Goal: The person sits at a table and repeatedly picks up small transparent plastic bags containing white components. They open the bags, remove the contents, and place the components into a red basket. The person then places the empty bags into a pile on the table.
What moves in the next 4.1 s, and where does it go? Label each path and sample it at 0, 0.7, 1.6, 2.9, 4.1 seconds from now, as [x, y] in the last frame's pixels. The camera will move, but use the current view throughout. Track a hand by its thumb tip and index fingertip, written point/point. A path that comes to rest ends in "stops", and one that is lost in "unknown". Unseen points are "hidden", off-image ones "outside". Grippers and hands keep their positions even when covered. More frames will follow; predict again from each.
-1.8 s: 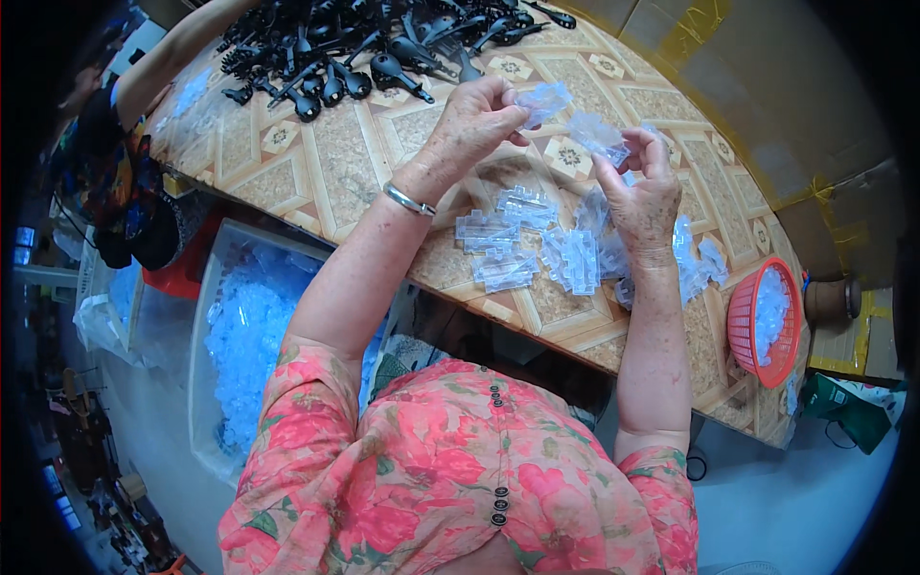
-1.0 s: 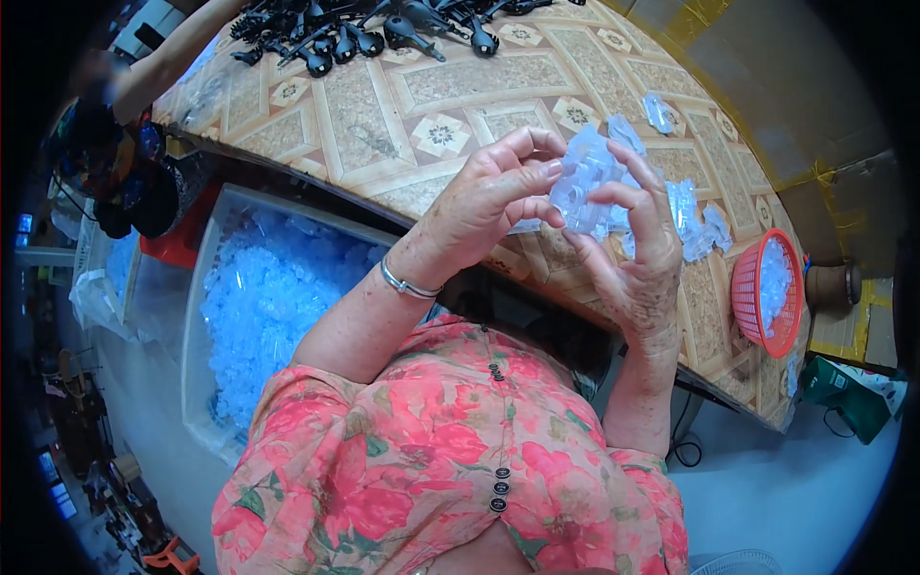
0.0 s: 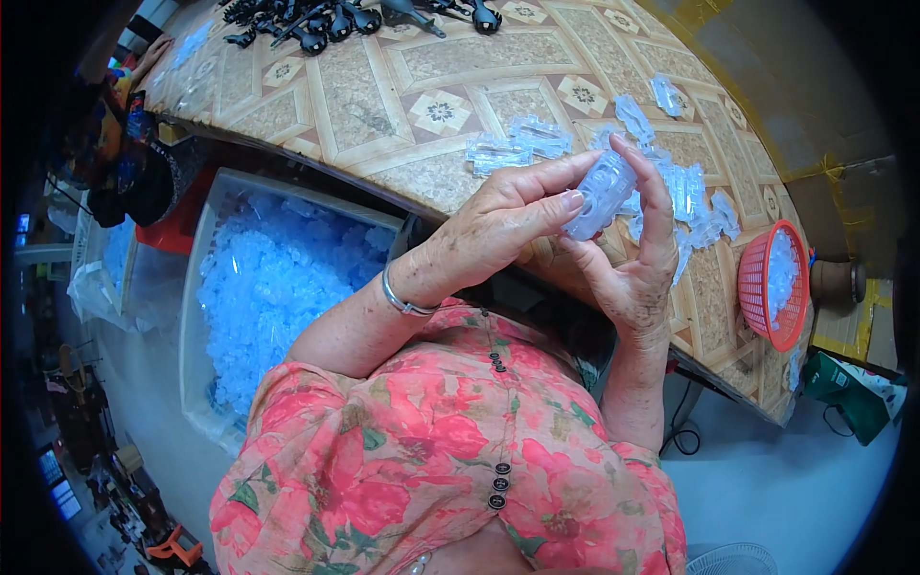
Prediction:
clear plastic shell half: [598, 194] [601, 199] [603, 201] [573, 209] [603, 245]
clear plastic shell half: [602, 190] [606, 197] [606, 200] [574, 206] [604, 242]
left hand: [580, 199]/[603, 161] [581, 215]/[603, 163] [585, 210]/[605, 161] [557, 220]/[574, 191] [589, 258]/[597, 229]

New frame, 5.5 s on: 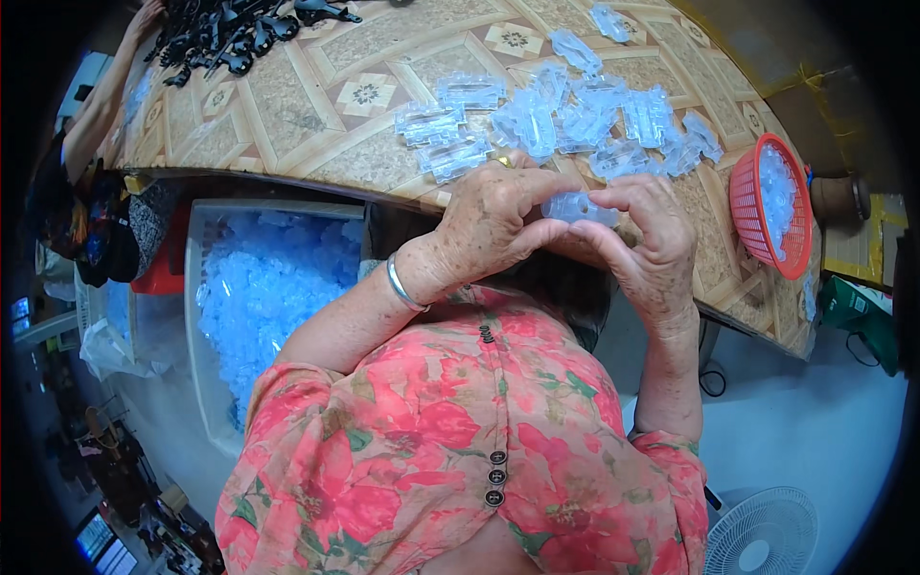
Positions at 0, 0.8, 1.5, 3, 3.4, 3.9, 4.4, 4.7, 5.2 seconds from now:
clear plastic shell half: [581, 210] [587, 212] [573, 207] [563, 195] hidden hidden hidden hidden hidden
clear plastic shell half: [581, 207] [587, 210] [572, 205] [562, 193] hidden hidden hidden hidden hidden
left hand: [563, 230]/[572, 190] [565, 222]/[588, 185] [567, 222]/[580, 175] [544, 195]/[555, 171] [224, 270]/[225, 264] [219, 162]/[199, 134] [461, 152]/[465, 105] [457, 145]/[456, 94] [463, 144]/[456, 101]
right hand: [581, 228]/[604, 200] [575, 215]/[594, 193] [588, 202]/[601, 177] [614, 194]/[614, 177] [658, 206]/[655, 191] [661, 211]/[656, 199] [646, 220]/[669, 193] [674, 173]/[686, 147] [622, 49]/[622, 31]

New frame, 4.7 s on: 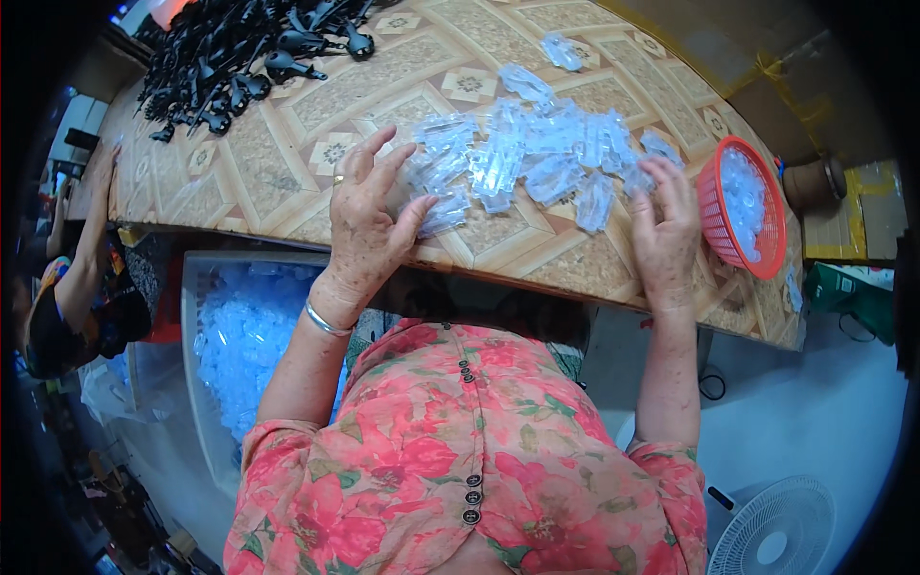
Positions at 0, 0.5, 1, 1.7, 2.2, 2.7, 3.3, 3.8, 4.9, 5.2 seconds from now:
clear plastic shell piece: [562, 52] [562, 51] [552, 95] hidden hidden hidden hidden hidden hidden hidden
clear plastic shell half: hidden hidden hidden [529, 217] [512, 225] [505, 235] [517, 223] [497, 215] [520, 219] [533, 222]
left hand: [422, 195]/[415, 147] [428, 194]/[417, 154] [428, 193]/[410, 148] [516, 225]/[524, 195] [501, 237]/[503, 207] [493, 247]/[496, 209] [507, 236]/[507, 202] [500, 228]/[492, 186] [496, 212]/[513, 196] [511, 225]/[530, 204]
right hand: [635, 193]/[644, 166] [576, 76]/[574, 57] [584, 134]/[586, 116] [554, 249]/[565, 210] [576, 227]/[592, 191] [602, 172]/[616, 133] [587, 170]/[596, 146] [564, 228]/[561, 201] [554, 250]/[555, 199] [538, 248]/[551, 198]

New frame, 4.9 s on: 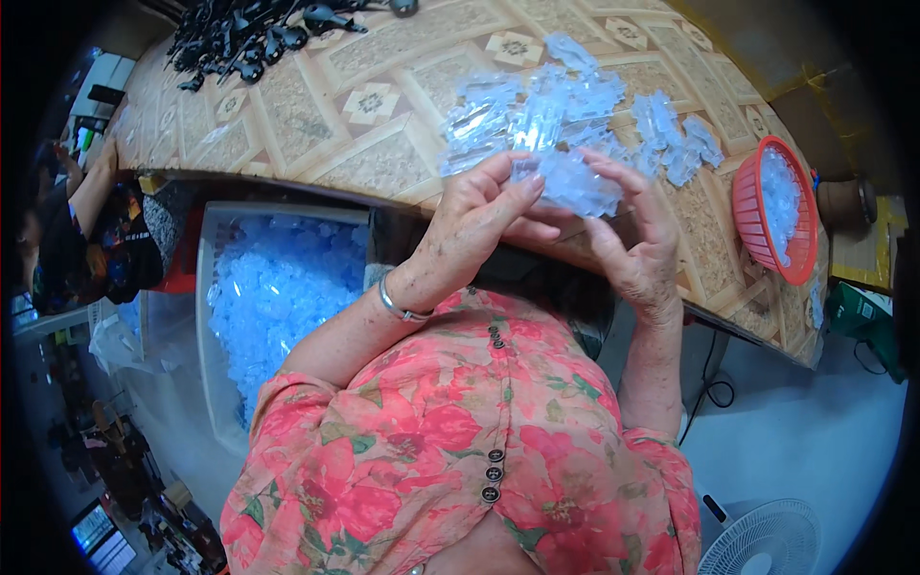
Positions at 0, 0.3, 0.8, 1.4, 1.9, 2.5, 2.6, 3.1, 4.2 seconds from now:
pile of clear plastic pieces: [561, 115] [561, 115] [561, 115] [561, 115] [561, 115] [561, 115] [561, 115] [561, 115] [585, 131]
left hand: [534, 173]/[552, 161] [549, 188]/[569, 171] [464, 142]/[451, 95] [502, 162]/[484, 98] [500, 149]/[533, 128] [469, 92]/[475, 52] [470, 84]/[478, 49] [482, 93]/[471, 76] [496, 224]/[492, 92]
right hand: [590, 221]/[595, 168] [572, 218]/[592, 167] [602, 89]/[615, 62] [546, 121]/[576, 71] [526, 202]/[561, 140] [598, 175]/[640, 119] [604, 180]/[642, 128] [603, 185]/[630, 141] [637, 163]/[698, 111]

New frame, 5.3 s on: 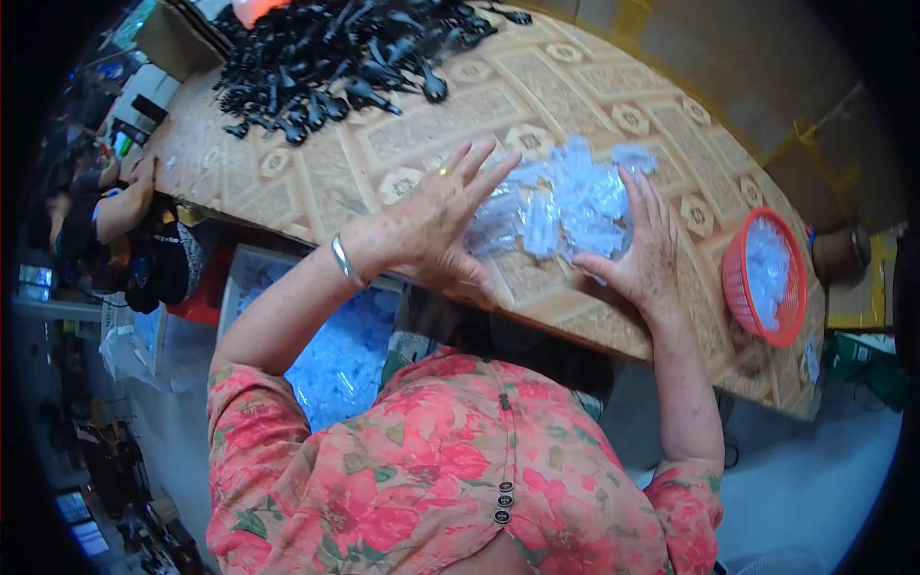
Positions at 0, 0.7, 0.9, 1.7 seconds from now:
pile of clear plastic pieces: [555, 206] [580, 154] [583, 137] [580, 119]
left hand: [490, 285]/[509, 149] [560, 181]/[547, 121] [586, 138]/[574, 102] [560, 76]/[588, 79]
right hand: [575, 258]/[623, 167] [564, 184]/[590, 135] [584, 137]/[587, 111] [572, 116]/[600, 66]

